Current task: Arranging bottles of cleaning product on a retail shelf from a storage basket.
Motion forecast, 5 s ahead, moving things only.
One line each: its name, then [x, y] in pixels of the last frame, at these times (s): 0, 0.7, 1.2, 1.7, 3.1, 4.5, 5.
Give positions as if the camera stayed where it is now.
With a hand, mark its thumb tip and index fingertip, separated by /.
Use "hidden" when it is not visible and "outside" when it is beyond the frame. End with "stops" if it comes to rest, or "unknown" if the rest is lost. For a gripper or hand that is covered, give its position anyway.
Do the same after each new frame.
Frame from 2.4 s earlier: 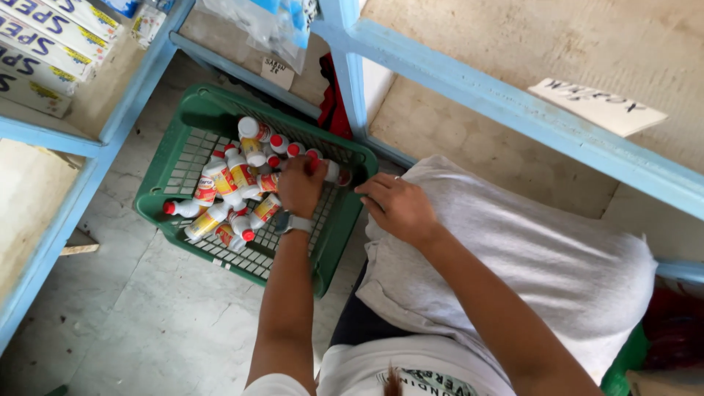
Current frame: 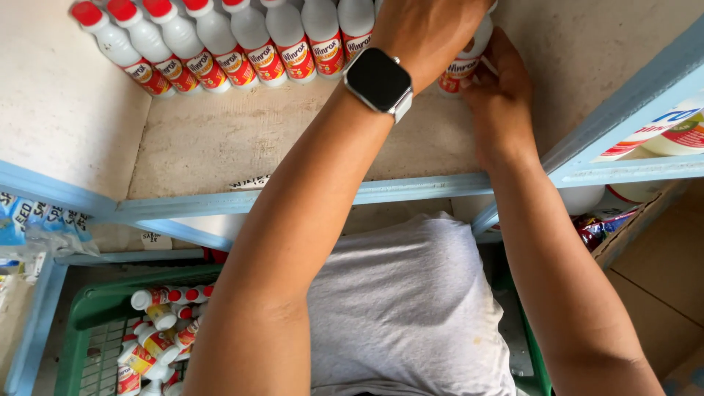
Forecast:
white Winrox bottle with red cap: [464, 61] [475, 40] [439, 44] [389, 50] stops
white Winrox bottle with red cap: hidden hidden hidden hidden [232, 301] [171, 156] [190, 122]
right hand: [465, 82]/[486, 22] [471, 49]/outside [470, 33]/[470, 4] [484, 72]/[493, 43] [246, 350]/[227, 328] [219, 177]/[188, 130] [188, 138]/[184, 86]

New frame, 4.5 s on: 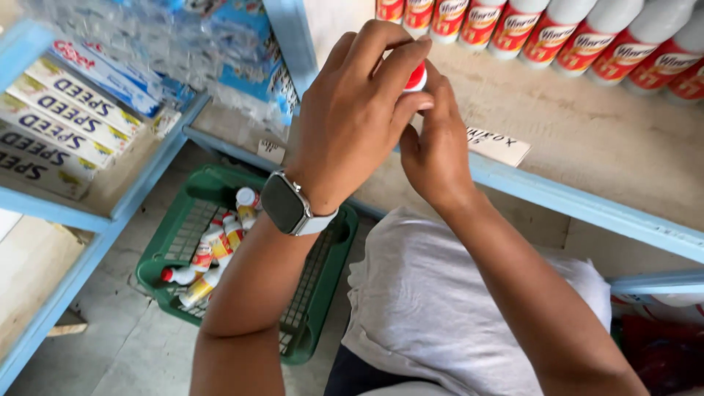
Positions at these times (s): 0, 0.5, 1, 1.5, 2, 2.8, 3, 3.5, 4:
white Winrox bottle with red cap: [411, 84] [400, 50] hidden hidden hidden outside stops
left hand: [415, 97]/[421, 46] outside outside outside outside [358, 209]/[348, 192] [344, 272]/[338, 255] [329, 265]/[325, 251] [290, 243]/[289, 227]
right hand: [407, 120]/[423, 61] [377, 67]/[403, 12] [363, 69]/[384, 21] [359, 67]/[383, 14] [363, 69]/[390, 17] [367, 74]/[372, 3] [370, 102]/[360, 67] [325, 273]/[311, 257] [321, 268]/[314, 253]

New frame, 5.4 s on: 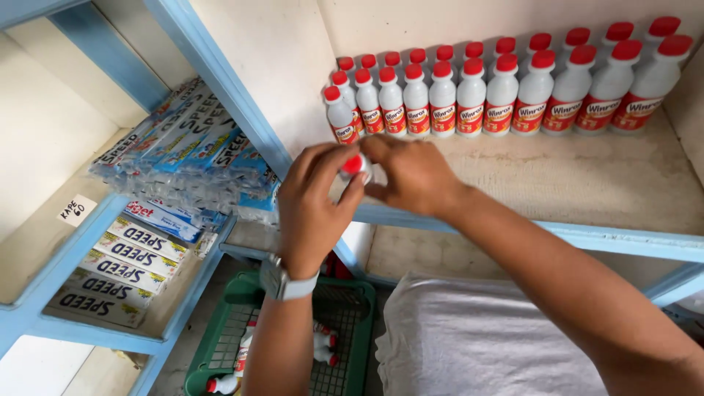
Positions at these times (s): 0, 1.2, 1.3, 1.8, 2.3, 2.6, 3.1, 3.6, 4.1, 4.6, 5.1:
white Winrox bottle with red cap: [356, 169] [364, 136] [364, 135] [364, 131] [363, 127] [363, 127] [360, 125] [355, 132] stops
left hand: [361, 174]/[353, 149] [354, 152]/[352, 104] [353, 148]/[351, 103] [350, 127]/[350, 97] [353, 135]/[348, 96] [349, 137]/[346, 98] [361, 147]/[343, 99] [365, 196]/[360, 167] [368, 194]/[365, 166] [360, 186]/[355, 161] [371, 220]/[370, 208]
right hand: [367, 187]/[363, 151] [396, 176]/[375, 142] [397, 177]/[375, 145] [392, 181]/[376, 142] [390, 183]/[375, 141] [391, 182]/[376, 143] [392, 181]/[375, 143] [391, 183]/[373, 147] [389, 185]/[370, 146] [393, 183]/[377, 149] [384, 202]/[365, 166]

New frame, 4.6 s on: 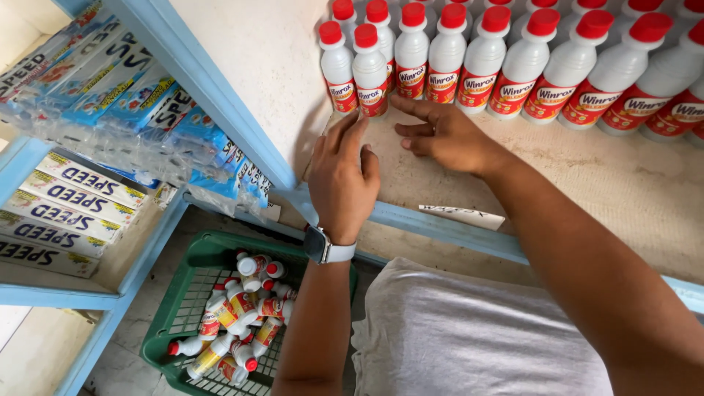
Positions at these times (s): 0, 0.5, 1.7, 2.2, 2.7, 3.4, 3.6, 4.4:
white Winrox bottle with red cap: hidden hidden [295, 279] [339, 281] [354, 198] [402, 114] [398, 113] [403, 72]
left hand: [369, 148]/[367, 114] [376, 192]/[378, 178] [301, 294]/[286, 269] [341, 291]/[338, 263] [389, 210]/[345, 175] [418, 152]/[388, 100] [408, 151]/[383, 101] [417, 161]/[400, 120]
right hand: [408, 145]/[393, 97] [412, 192]/[396, 140] [340, 328]/[332, 309] [357, 296]/[351, 269] [391, 226]/[383, 171] [413, 154]/[400, 124] [404, 152]/[398, 121] [422, 130]/[415, 105]

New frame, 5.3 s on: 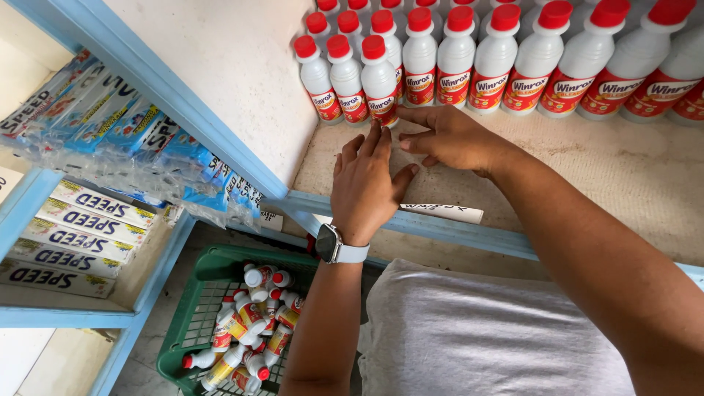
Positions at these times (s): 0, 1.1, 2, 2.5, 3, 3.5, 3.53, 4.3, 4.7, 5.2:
white Winrox bottle with red cap: [380, 82] [379, 83] [374, 54] stops
white Winrox bottle with red cap: hidden hidden hidden [281, 317] [309, 322] [289, 309] [292, 309] [422, 114] [424, 96] [418, 82]
left hand: [413, 170]/[384, 127] [416, 166]/[372, 109] [382, 151]/[353, 117] [320, 306]/[311, 288] [321, 315]/[312, 305] [287, 305]/[281, 301] [289, 306]/[282, 300] [444, 109]/[422, 64] [418, 129]/[403, 93] [409, 130]/[405, 106]
right hand: [404, 146]/[396, 107] [404, 146]/[395, 96] [432, 106]/[426, 79] [324, 337]/[309, 323] [332, 342]/[324, 327] [326, 330]/[310, 303] [323, 328]/[309, 299] [421, 144]/[436, 100] [424, 133]/[426, 87] [437, 124]/[438, 99]

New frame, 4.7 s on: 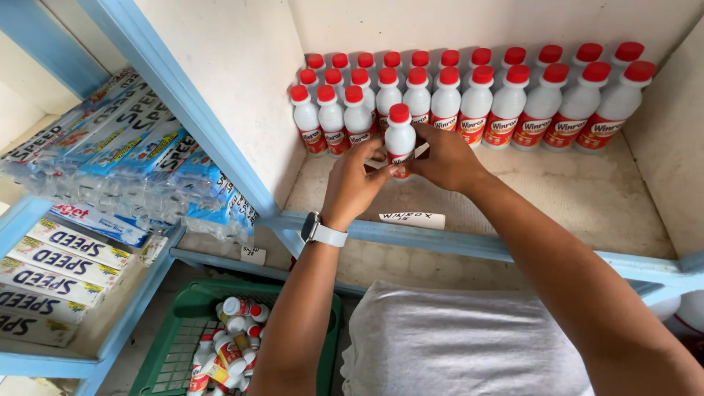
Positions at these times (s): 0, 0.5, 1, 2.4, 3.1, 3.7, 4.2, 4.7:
white Winrox bottle with red cap: [399, 142] [394, 131] [386, 118] [389, 115] [390, 115] [397, 108] hidden hidden
white Winrox bottle with red cap: [261, 377] [261, 377] [261, 377] [261, 377] [261, 377] [261, 377] [261, 377] [273, 366]
left hand: [396, 169]/[381, 141] [389, 171]/[384, 151] [393, 170]/[378, 139] [399, 172]/[378, 135] [402, 173]/[380, 134] [405, 164]/[389, 132] [347, 261]/[342, 252] [293, 372]/[282, 357]
right hand: [402, 173]/[400, 136] [412, 165]/[410, 145] [417, 172]/[405, 134] [416, 171]/[403, 128] [416, 171]/[402, 120] [424, 165]/[413, 116] [341, 349]/[321, 326] [329, 352]/[321, 339]

